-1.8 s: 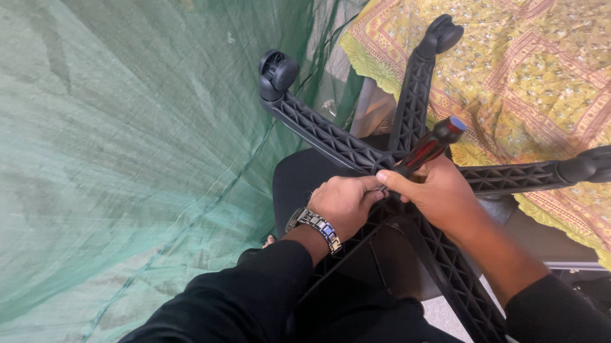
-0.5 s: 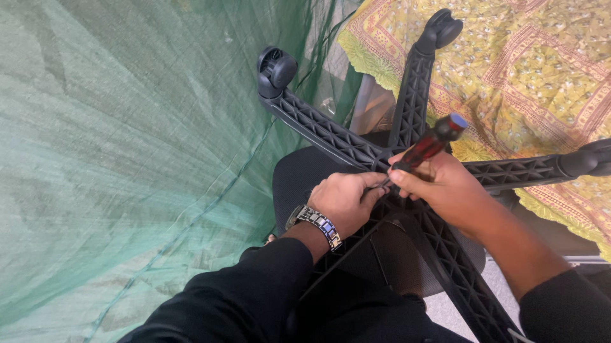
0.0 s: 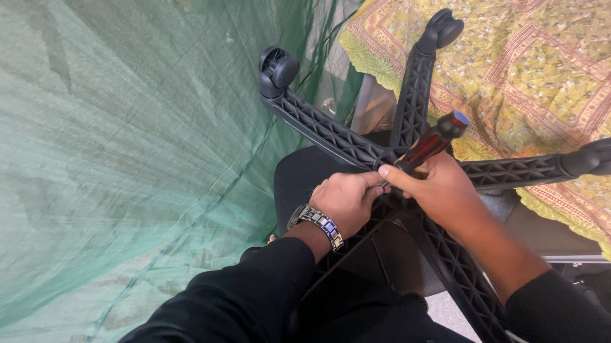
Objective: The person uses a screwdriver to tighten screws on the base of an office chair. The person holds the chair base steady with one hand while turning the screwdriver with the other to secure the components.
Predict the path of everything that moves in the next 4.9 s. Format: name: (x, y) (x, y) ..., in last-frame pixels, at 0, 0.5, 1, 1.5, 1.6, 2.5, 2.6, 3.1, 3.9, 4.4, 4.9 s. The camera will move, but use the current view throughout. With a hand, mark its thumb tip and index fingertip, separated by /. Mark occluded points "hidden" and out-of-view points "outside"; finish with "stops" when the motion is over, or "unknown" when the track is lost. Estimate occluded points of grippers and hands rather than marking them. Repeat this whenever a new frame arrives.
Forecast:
right hand: (388, 172)/(400, 172) (386, 175)/(395, 180) (386, 174)/(393, 176) (387, 177)/(391, 165) (393, 175)/(387, 164) (397, 174)/(385, 170) (395, 172)/(387, 165) stops

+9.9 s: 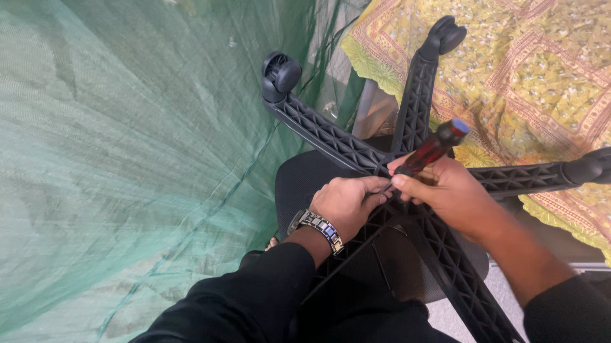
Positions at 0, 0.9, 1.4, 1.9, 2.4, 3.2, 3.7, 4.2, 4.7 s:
right hand: (394, 182)/(387, 171) (393, 181)/(395, 183) (397, 181)/(390, 171) (405, 184)/(394, 173) (398, 180)/(389, 172) (397, 183)/(390, 173) (391, 180)/(392, 182) (391, 179)/(395, 185) (398, 181)/(393, 166)

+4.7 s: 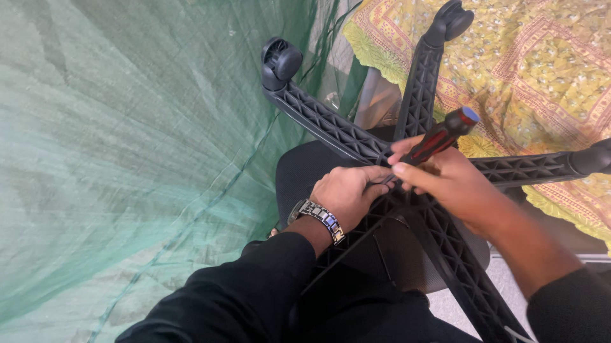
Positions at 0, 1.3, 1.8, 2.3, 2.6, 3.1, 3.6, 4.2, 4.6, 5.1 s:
right hand: (401, 171)/(395, 156) (402, 173)/(392, 165) (396, 173)/(392, 162) (391, 172)/(396, 172) (400, 172)/(392, 162) (393, 174)/(396, 173) (391, 172)/(397, 173) (399, 173)/(394, 162) (391, 172)/(391, 167) (406, 173)/(395, 159)

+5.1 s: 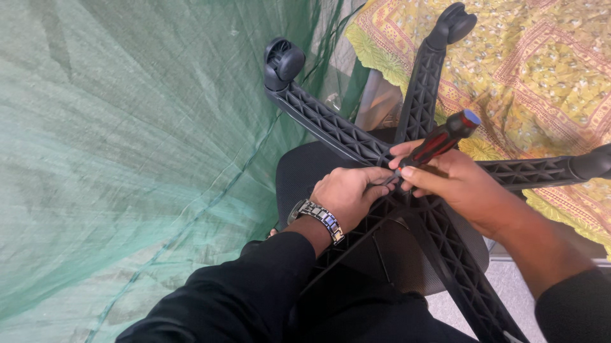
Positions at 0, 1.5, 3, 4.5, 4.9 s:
right hand: (407, 174)/(396, 161) (404, 172)/(393, 164) (400, 174)/(391, 166) (390, 178)/(393, 168) (394, 179)/(392, 172)

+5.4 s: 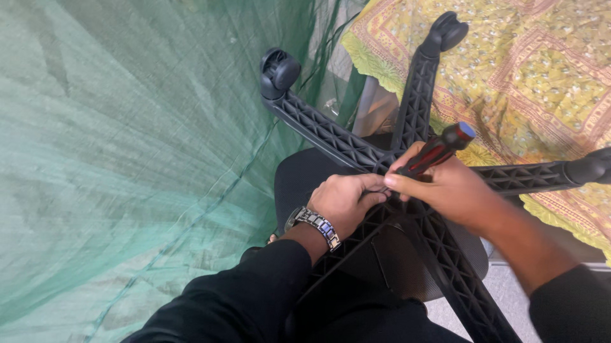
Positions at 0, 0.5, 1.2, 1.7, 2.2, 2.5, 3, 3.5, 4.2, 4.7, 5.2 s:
red and black screwdriver: (429, 155) (428, 159) (506, 158) (516, 168) (455, 183) (460, 186) (474, 214) (464, 235) (445, 248) (467, 222) (472, 212)
black five-legged chair base with casters: (394, 180) (394, 181) (407, 178) (407, 177) (401, 170) (402, 164) (414, 155) (397, 169) (394, 183) (396, 180) (392, 174)
left hand: (385, 197)/(390, 184) (384, 197)/(390, 182) (384, 223)/(381, 174) (378, 235)/(386, 187) (379, 231)/(366, 175) (393, 229)/(366, 175) (414, 261)/(360, 201) (429, 280)/(374, 232) (367, 231)/(338, 199) (371, 228)/(345, 198) (372, 226)/(342, 190)
right hand: (389, 184)/(394, 179) (393, 185)/(386, 171) (457, 165)/(451, 161) (465, 175)/(457, 172) (412, 186)/(409, 177) (418, 189)/(415, 179) (434, 202)/(430, 190) (426, 223)/(421, 206) (417, 231)/(412, 219) (429, 209)/(426, 195) (430, 210)/(422, 203)

